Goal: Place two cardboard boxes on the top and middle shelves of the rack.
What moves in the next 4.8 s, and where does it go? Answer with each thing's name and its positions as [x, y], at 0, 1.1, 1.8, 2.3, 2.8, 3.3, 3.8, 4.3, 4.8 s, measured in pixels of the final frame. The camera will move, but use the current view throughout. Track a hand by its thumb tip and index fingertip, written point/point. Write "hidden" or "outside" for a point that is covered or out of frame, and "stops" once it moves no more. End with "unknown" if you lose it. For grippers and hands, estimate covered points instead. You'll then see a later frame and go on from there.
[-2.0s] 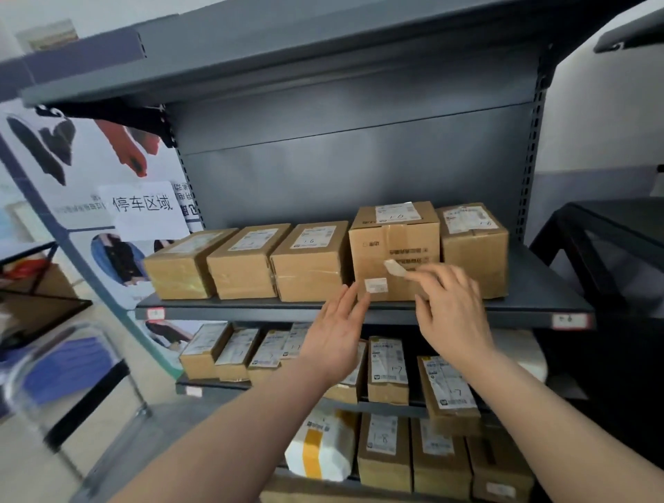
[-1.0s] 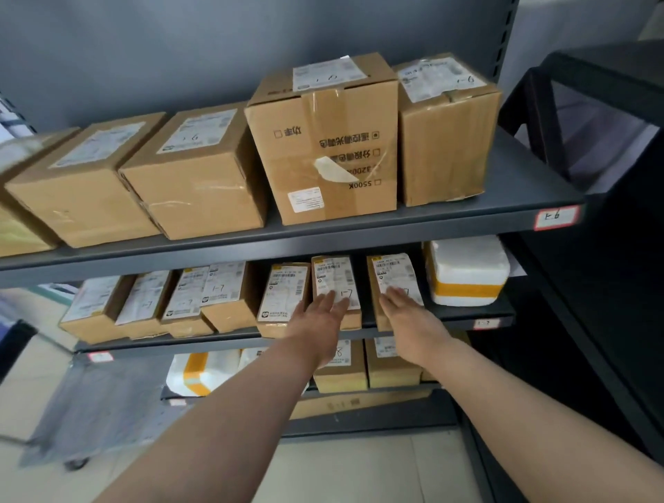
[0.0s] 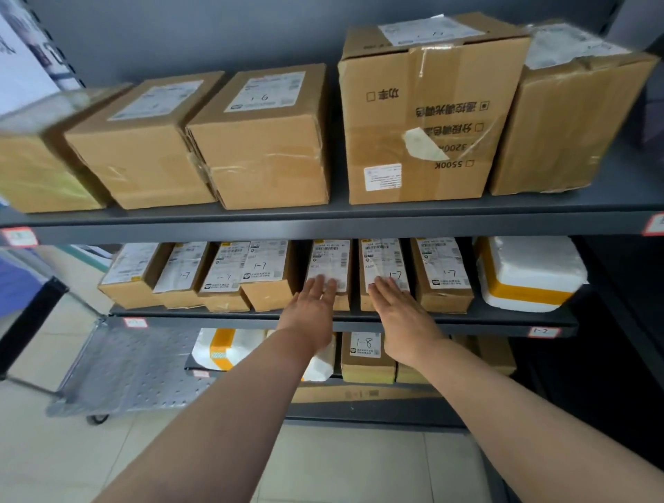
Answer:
white foam box with orange tape: [320, 361] [320, 361] [299, 348] [303, 338] stops
cardboard box marked 1-8: [367, 358] [367, 358] [368, 351] [368, 341] stops
cardboard box with small front sticker: [496, 353] [496, 353] [496, 353] [496, 353] [496, 353] [480, 350] stops
left hand: [316, 320]/[332, 267] [152, 393]/[166, 350] [285, 394]/[303, 353] [293, 368]/[314, 331] [354, 372]/[378, 339] [407, 387]/[435, 353] [398, 401]/[425, 367] [330, 431]/[348, 387] [165, 461]/[174, 385]
right hand: [391, 322]/[371, 273] [257, 390]/[238, 354] [360, 404]/[359, 361] [359, 373]/[354, 333] [419, 393]/[430, 349] [478, 404]/[482, 355] [465, 414]/[467, 367] [408, 437]/[416, 395] [237, 450]/[267, 389]

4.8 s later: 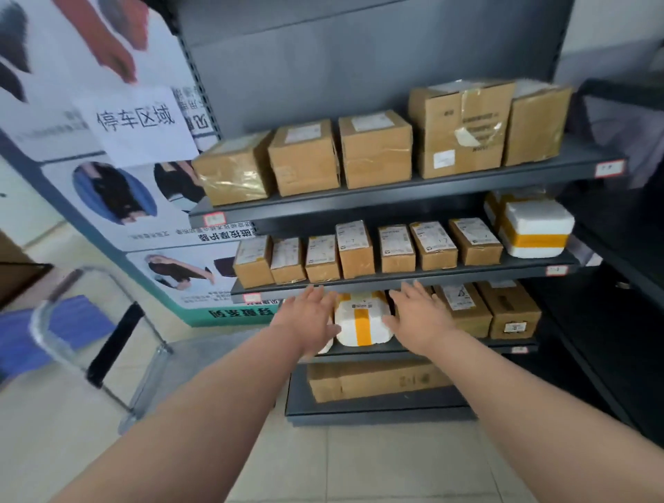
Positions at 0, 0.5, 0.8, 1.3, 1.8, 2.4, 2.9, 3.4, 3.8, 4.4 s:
cardboard box with glossy yellowish tape: [234, 168] [234, 168] [234, 168] [234, 163] [217, 169] stops
medium cardboard box with label: [305, 158] [305, 158] [305, 158] [295, 157] [281, 161] [280, 160] stops
medium cardboard box with label: [376, 149] [376, 149] [376, 149] [376, 149] [376, 149] [371, 140] [376, 148] [356, 150] [345, 150] [341, 150]
large printed cardboard box: [462, 129] [462, 129] [462, 129] [462, 129] [462, 129] [462, 129] [450, 133] [425, 136] [414, 135] [412, 136]
narrow tall cardboard box: [537, 122] [537, 122] [537, 122] [537, 122] [537, 122] [537, 122] [537, 122] [537, 122] [537, 122] [513, 119]
left hand: [340, 321]/[335, 283] [262, 232]/[256, 196] [222, 178]/[223, 147] [209, 164]/[226, 151] [190, 169]/[209, 155] [260, 147]/[279, 119] [385, 134]/[394, 107] [357, 142]/[373, 120] [365, 139]/[360, 104] [429, 116]/[438, 83]
right hand: [384, 309]/[391, 283] [302, 217]/[303, 188] [276, 161]/[277, 131] [266, 157]/[272, 139] [254, 162]/[253, 140] [328, 150]/[327, 121] [451, 118]/[451, 75] [414, 116]/[413, 84] [396, 119]/[401, 81] [503, 123]/[504, 94]

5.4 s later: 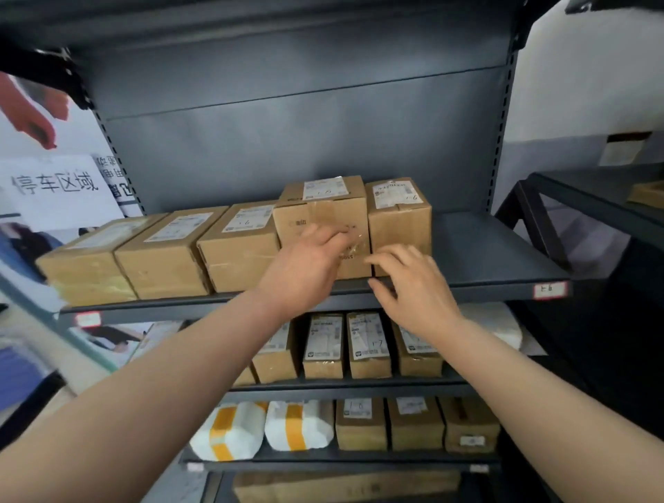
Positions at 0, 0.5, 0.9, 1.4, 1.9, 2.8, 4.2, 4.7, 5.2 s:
small labeled cardboard box: [172, 357] [172, 357] [172, 357] [159, 356] [154, 357] [147, 356] stops
small labeled cardboard box: [213, 354] [213, 354] [213, 354] [196, 352] [192, 353] stops
small labeled cardboard box: [238, 356] [238, 356] [238, 356] [238, 356] [238, 356] [236, 349] [222, 354] stops
taller small labeled cardboard box: [275, 355] [275, 355] [275, 355] [275, 355] [275, 355] [266, 349] [257, 347] stops
small labeled cardboard box: [324, 345] [324, 345] [324, 345] [324, 345] [324, 345] [324, 345] [323, 343] [299, 343] [299, 349]
small labeled cardboard box: [368, 344] [368, 344] [368, 344] [368, 344] [368, 344] [368, 344] [367, 343] [337, 343] [335, 345]
left hand: [333, 259]/[354, 235] [223, 391]/[233, 360] [148, 383]/[160, 344] [122, 374]/[158, 347] [125, 365]/[140, 357] [212, 378]/[249, 353] [308, 384]/[333, 346] [283, 382]/[309, 346] [367, 367]/[386, 332]
right hand: [373, 280]/[367, 259] [284, 378]/[273, 348] [223, 372]/[217, 343] [197, 372]/[179, 350] [184, 382]/[175, 353] [266, 371]/[260, 332] [368, 372]/[361, 341] [341, 378]/[327, 341] [425, 372]/[419, 328]

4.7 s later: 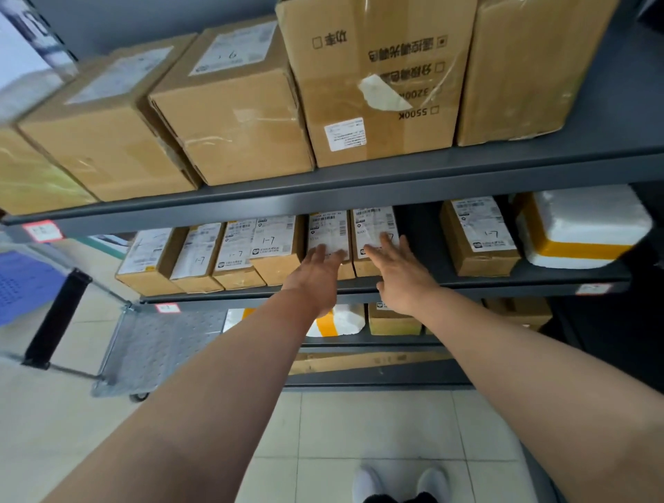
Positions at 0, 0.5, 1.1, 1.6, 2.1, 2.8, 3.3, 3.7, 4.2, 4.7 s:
small labeled cardboard box: [480, 235] [480, 235] [477, 229] [428, 232] [426, 232] [421, 235] stops
white foam box with orange band: [583, 226] [583, 226] [534, 228] [487, 233] [460, 234] [491, 220] stops
white foam box with orange tape: [337, 320] [337, 320] [337, 320] [337, 320] [337, 320] [337, 320] [337, 320] [337, 320] [319, 308] [312, 314]
left hand: [316, 288]/[343, 245] [421, 270]/[448, 225] [481, 283]/[515, 243] [434, 279]/[460, 236] [425, 278]/[429, 222] [298, 370]/[317, 333] [221, 405]/[236, 373] [252, 376]/[260, 339] [250, 352]/[264, 316] [259, 349]/[276, 312]
right hand: [385, 280]/[365, 238] [498, 275]/[499, 219] [541, 238]/[574, 202] [500, 232]/[532, 208] [471, 248]/[493, 210] [366, 360]/[362, 327] [299, 380]/[301, 351] [302, 357]/[305, 332] [310, 327]/[306, 294] [318, 336]/[319, 298]

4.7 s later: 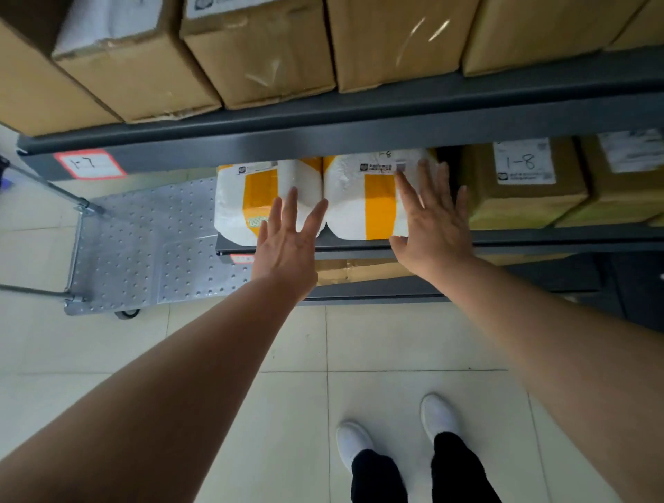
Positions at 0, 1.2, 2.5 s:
white foam box with orange tape: [268, 199] [289, 201] [289, 201]
white foam box with orange tape: [379, 195] [406, 192] [406, 192]
cardboard box marked 1-8: [524, 184] [517, 178] [547, 180]
cardboard box with white and yellow label: [617, 178] [602, 175] [596, 170]
left hand: [292, 254]/[320, 191] [502, 240]/[533, 171] [650, 234]/outside
right hand: [391, 232]/[400, 163] [602, 218]/[605, 150] outside

